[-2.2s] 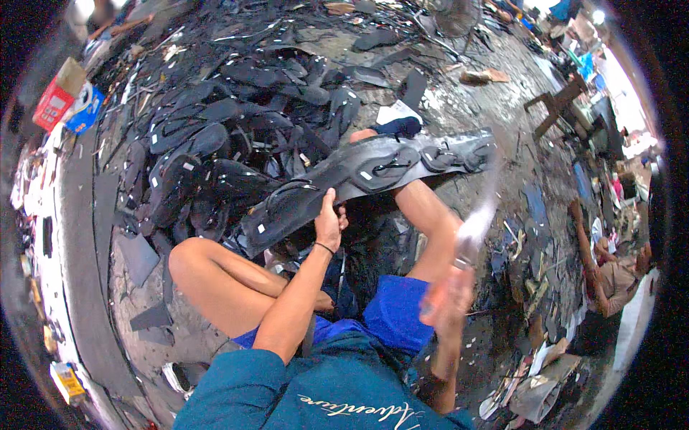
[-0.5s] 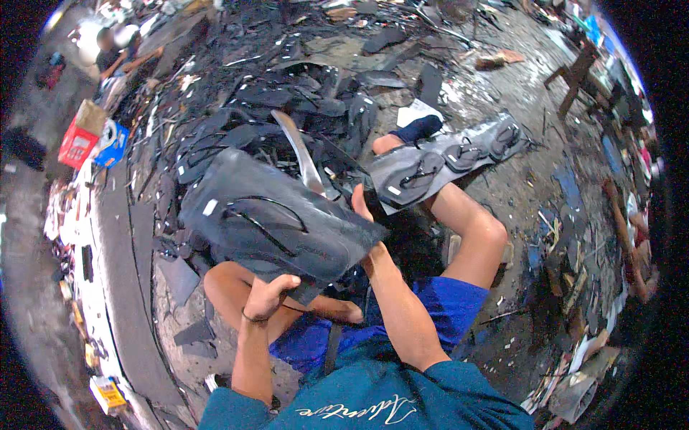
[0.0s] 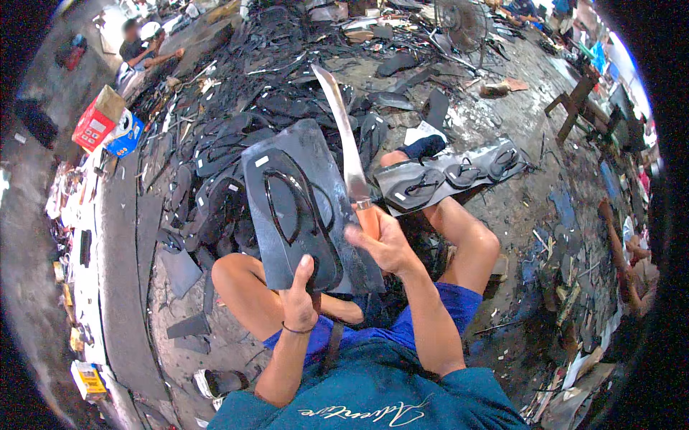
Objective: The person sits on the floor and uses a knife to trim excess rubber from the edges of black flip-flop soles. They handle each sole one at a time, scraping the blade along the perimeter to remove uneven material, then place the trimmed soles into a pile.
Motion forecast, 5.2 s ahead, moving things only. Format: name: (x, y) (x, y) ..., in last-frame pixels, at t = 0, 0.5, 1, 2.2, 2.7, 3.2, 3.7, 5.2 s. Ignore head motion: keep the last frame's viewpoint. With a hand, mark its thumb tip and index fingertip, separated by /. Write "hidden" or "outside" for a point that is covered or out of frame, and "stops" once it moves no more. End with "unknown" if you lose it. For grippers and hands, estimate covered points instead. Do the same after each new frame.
long knife with orange handle: (351, 159) (355, 273) hidden (343, 237) (313, 324) (265, 256) (341, 345) (365, 310)
black flip-flop: (296, 219) (285, 240) (292, 264) (279, 305) (290, 331) (291, 335) (281, 343) (291, 259)
left hand: (304, 259)/(298, 243) (303, 252)/(312, 249) (310, 297)/(310, 285) (244, 258)/(246, 243) (253, 289)/(250, 273) (265, 294)/(264, 271) (279, 326)/(278, 290) (305, 281)/(314, 278)
right hand: (353, 232)/(356, 213) (377, 321)/(388, 307) (334, 294)/(330, 272) (380, 295)/(376, 275) (359, 348)/(358, 329) (322, 290)/(317, 272) (391, 362)/(390, 343) (399, 348)/(403, 330)

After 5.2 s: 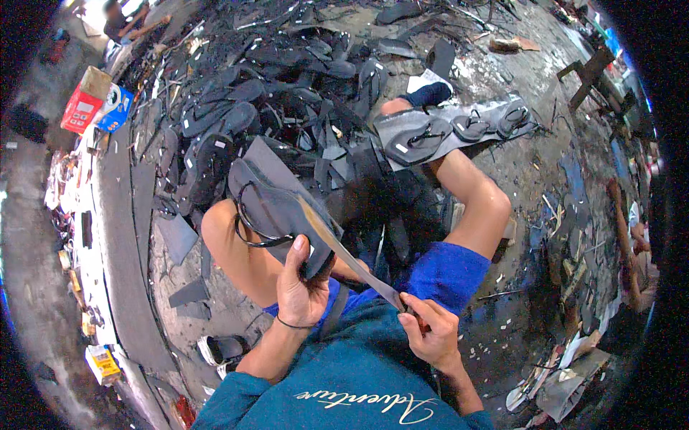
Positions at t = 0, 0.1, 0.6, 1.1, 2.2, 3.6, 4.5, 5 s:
long knife with orange handle: (362, 272) (353, 271) (301, 246) (289, 252) (287, 134) (296, 248) (326, 330) (286, 309)
black flip-flop: (278, 217) (277, 223) (280, 237) (275, 248) (291, 280) (281, 314) (295, 350) (318, 348)
left hand: (294, 242)/(305, 238) (302, 254)/(313, 248) (284, 274)/(302, 260) (273, 279)/(295, 274) (258, 229)/(269, 213) (262, 273)/(274, 250) (321, 351)/(323, 330) (339, 365)/(334, 333)
right hand: (398, 316)/(403, 295) (397, 315)/(401, 295) (345, 285)/(343, 265) (343, 286)/(342, 270) (332, 224)/(328, 206) (347, 288)/(348, 265) (389, 351)/(386, 328) (363, 338)/(351, 303)

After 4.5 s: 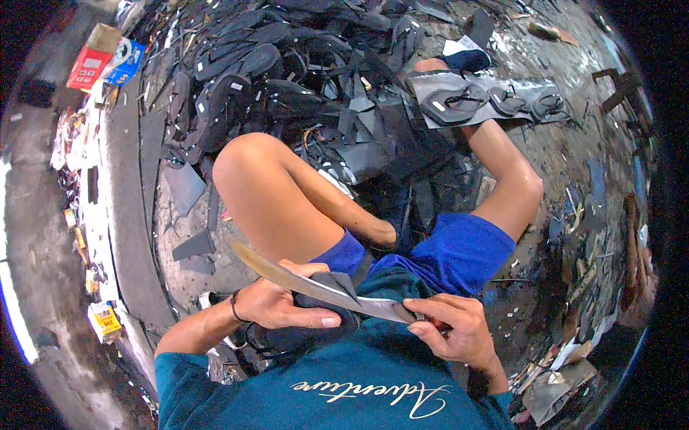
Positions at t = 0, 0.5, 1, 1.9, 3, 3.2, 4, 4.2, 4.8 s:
long knife with orange handle: (342, 299) (303, 273) (345, 167) (363, 271) (282, 153) (333, 108) (447, 151) (421, 143) (400, 128)
long rubber sheet with flip-flops: (493, 101) (493, 101) (493, 101) (493, 101) (493, 101) (493, 101) (444, 98) (429, 95) (428, 90)
black flip-flop: (307, 320) (335, 320) (302, 236) (294, 210) (289, 223) (275, 190) hidden hidden hidden
black flip-flop: (455, 104) (455, 104) (455, 104) (455, 104) (455, 104) (455, 104) (357, 104) (346, 109) (343, 115)
left hand: (336, 324)/(341, 299) (356, 343)/(354, 305) (286, 237)/(343, 223) (293, 224)/(318, 217) (296, 242)/(320, 250) (277, 209)/(288, 188) (313, 131)/(322, 128) (371, 114)/(375, 121) (376, 108)/(382, 120)
right hand: (408, 328)/(410, 303) (387, 314)/(378, 272) (400, 268)/(384, 230) (401, 315)/(410, 292) (317, 172)/(319, 158) (354, 148)/(356, 140) (434, 195)/(439, 184) (415, 189)/(422, 182) (394, 143)/(403, 145)

